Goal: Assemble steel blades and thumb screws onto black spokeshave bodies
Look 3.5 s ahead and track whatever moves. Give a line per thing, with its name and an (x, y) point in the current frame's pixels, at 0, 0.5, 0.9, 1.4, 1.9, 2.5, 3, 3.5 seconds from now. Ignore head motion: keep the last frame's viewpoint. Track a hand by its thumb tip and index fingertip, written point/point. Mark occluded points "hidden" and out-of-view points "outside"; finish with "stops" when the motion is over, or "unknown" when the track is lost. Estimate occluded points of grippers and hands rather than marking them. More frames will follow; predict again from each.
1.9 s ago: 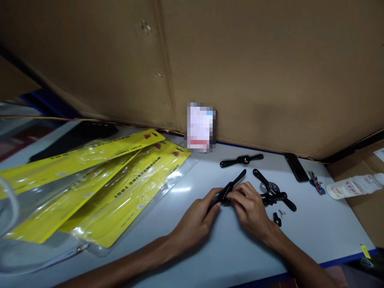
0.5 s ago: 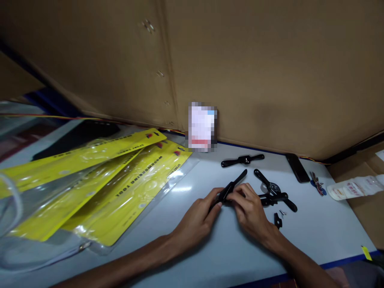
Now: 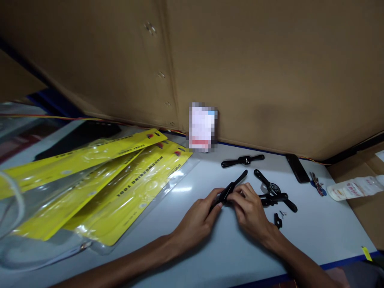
black spokeshave body: (227, 193) (228, 194) (226, 190) (222, 182) (237, 188) (234, 191) (237, 179) hidden
black spokeshave body: (244, 160) (244, 160) (244, 160) (244, 160) (244, 160) (242, 160) (242, 155) (238, 185)
slotted steel blade: hidden hidden (231, 204) (235, 195) (259, 184) stops
left hand: (222, 203)/(229, 194) (222, 204)/(228, 195) (221, 199)/(223, 192) (218, 191)/(217, 181) (219, 187)/(219, 178) (235, 163)/(234, 161) (241, 163)/(226, 169) (236, 198)/(225, 200)
right hand: (235, 200)/(227, 203) (235, 202)/(230, 204) (242, 198)/(240, 200) (240, 198)/(236, 198) (208, 235)/(210, 208) (228, 207)/(220, 190) (236, 189)/(229, 177) (261, 173)/(257, 169)

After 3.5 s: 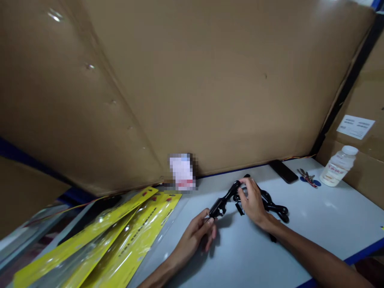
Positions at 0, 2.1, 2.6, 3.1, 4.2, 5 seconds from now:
black spokeshave body: (220, 206) (220, 218) (218, 220) (219, 223) (218, 226) (219, 227)
right hand: (241, 187)/(237, 185) (221, 225)/(220, 221) (224, 230)/(219, 231) (225, 226)/(225, 227) (223, 232)/(223, 235) (227, 226)/(218, 223)

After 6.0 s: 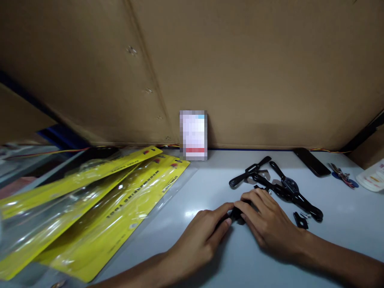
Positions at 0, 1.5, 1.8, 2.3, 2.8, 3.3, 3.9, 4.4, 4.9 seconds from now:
black spokeshave body: (236, 211) (237, 209) (237, 204) (236, 207) (236, 209) (235, 203) stops
left hand: (233, 219)/(241, 218) (233, 217)/(237, 221) (232, 214)/(237, 205) (232, 215)/(240, 207) (231, 216)/(240, 209) (230, 211)/(237, 201) stops
right hand: (248, 212)/(234, 207) (248, 215)/(235, 206) (248, 210)/(240, 214) (250, 207)/(239, 202) (246, 208)/(236, 202) (249, 203)/(241, 199) (252, 209)/(239, 216) (251, 212)/(240, 218) (250, 211)/(242, 220)

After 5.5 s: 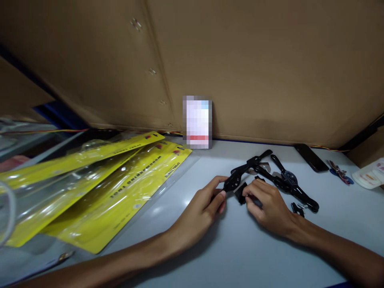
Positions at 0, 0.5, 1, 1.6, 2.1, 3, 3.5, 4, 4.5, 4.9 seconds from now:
black spokeshave body: (232, 182) (222, 170) (228, 173) (225, 167) (232, 167) stops
black spokeshave body: (290, 178) (290, 178) (290, 178) (290, 178) (290, 178) (290, 178) (286, 179) (300, 172) (239, 198) (227, 186)
slotted steel blade: hidden (239, 194) (242, 197) (249, 199) (249, 199) (249, 199) (249, 199) (249, 199) (249, 199) (241, 193)
black cap plate: (241, 194) (247, 194) (246, 193) (261, 191) stops
left hand: (229, 190)/(233, 184) (227, 184)/(223, 174) (230, 191)/(226, 173) (222, 186)/(223, 167) (230, 195)/(236, 175) (229, 202)/(238, 194) (228, 203)/(238, 197) (242, 217)/(246, 199) (242, 207)/(237, 223) (235, 193)/(228, 213)
right hand: (249, 197)/(244, 201) (265, 178)/(261, 179) (245, 205)/(235, 203) (283, 157)/(285, 163) (273, 160)/(278, 168) (293, 162)/(287, 163) (272, 164)/(278, 166) (290, 147)/(296, 150) (269, 167)/(261, 180) (241, 196)/(248, 189)

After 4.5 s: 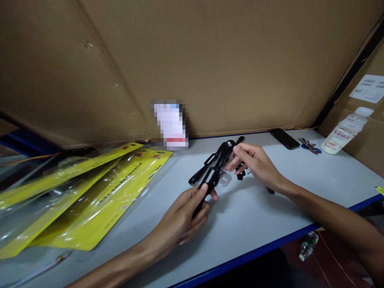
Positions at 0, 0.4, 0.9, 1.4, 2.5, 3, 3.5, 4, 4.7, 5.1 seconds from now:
black spokeshave body: (211, 178) (202, 171) (205, 176) (205, 177) (216, 192) (212, 188) (205, 178) (207, 181) (215, 189) (216, 193)
slotted steel blade: (225, 178) (224, 179) (238, 184) (227, 185) (224, 194) (216, 194) (210, 183) (211, 185) (220, 194) (221, 199)
black cap plate: (241, 174) (241, 174) (241, 174) (241, 174) (241, 174) (241, 174) (241, 174) (241, 172) (232, 175) (221, 188)
left hand: (212, 183)/(217, 200) (205, 173)/(207, 193) (201, 174)/(208, 196) (202, 175)/(207, 194) (221, 198)/(220, 210) (217, 194)/(208, 215) (207, 184)/(205, 203) (206, 186)/(205, 208) (219, 191)/(210, 210) (222, 194)/(214, 213)
right hand: (233, 147)/(230, 160) (222, 180)/(229, 174) (233, 185)/(229, 183) (219, 181)/(227, 178) (213, 201)/(220, 194) (213, 190)/(218, 193) (250, 154)/(254, 158) (240, 175)/(244, 172) (231, 172)/(235, 173) (222, 181)/(224, 192)

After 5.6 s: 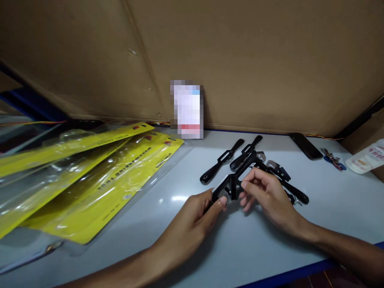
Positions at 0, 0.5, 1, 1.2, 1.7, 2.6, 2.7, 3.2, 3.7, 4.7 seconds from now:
black cap plate: (235, 187) (230, 193) (228, 190) (228, 189) (230, 192) stops
left hand: (232, 198)/(221, 215) (232, 196)/(223, 213) (235, 199)/(225, 217) (231, 198)/(222, 215) (233, 199)/(227, 219) (229, 199)/(221, 219) (228, 199)/(221, 219) (230, 197)/(223, 217) (237, 196)/(234, 222) (237, 198)/(226, 226)
right hand: (239, 185)/(244, 190) (235, 192)/(244, 201) (230, 192)/(233, 210) (230, 192)/(235, 209) (233, 194)/(238, 211) (232, 196)/(235, 213) (233, 195)/(235, 213) stops

